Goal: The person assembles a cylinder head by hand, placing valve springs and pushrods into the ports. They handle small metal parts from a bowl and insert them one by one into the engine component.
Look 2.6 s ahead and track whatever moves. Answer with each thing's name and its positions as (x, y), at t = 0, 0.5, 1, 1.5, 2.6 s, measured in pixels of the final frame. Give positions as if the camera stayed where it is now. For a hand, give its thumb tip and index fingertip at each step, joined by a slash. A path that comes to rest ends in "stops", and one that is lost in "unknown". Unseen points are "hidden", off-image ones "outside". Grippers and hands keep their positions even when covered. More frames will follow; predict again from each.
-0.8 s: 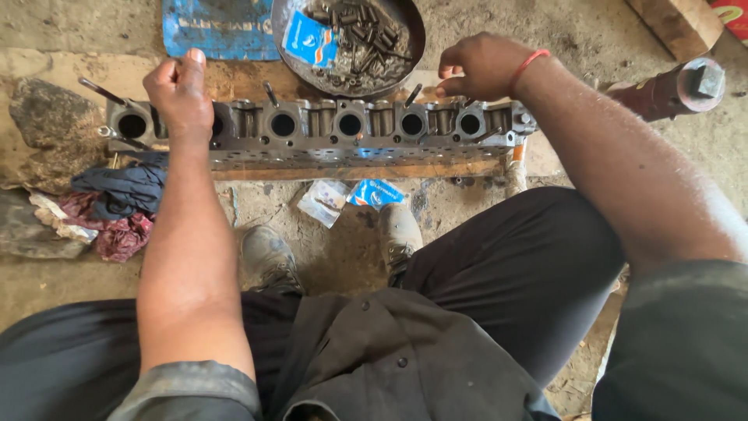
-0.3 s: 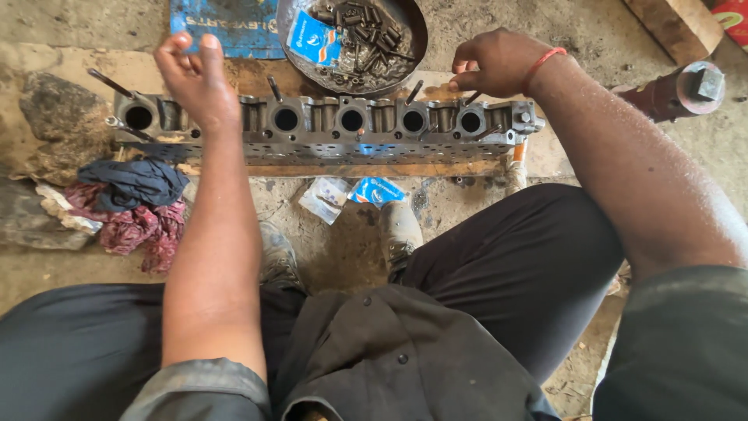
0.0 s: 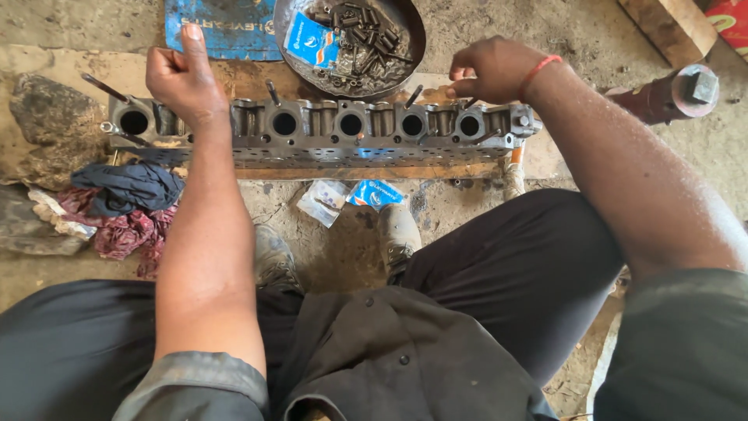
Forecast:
small dark metal stud: hidden hidden (353, 141) (353, 143) (348, 160)
left hand: (184, 5)/(183, 55) (240, 75)/(233, 87) (363, 147)/(356, 137) (369, 144)/(356, 136) (367, 160)/(351, 160)
right hand: (450, 93)/(460, 78) (359, 130)/(380, 112) (359, 141)/(384, 134) (365, 131)/(364, 130) (394, 90)/(394, 86)

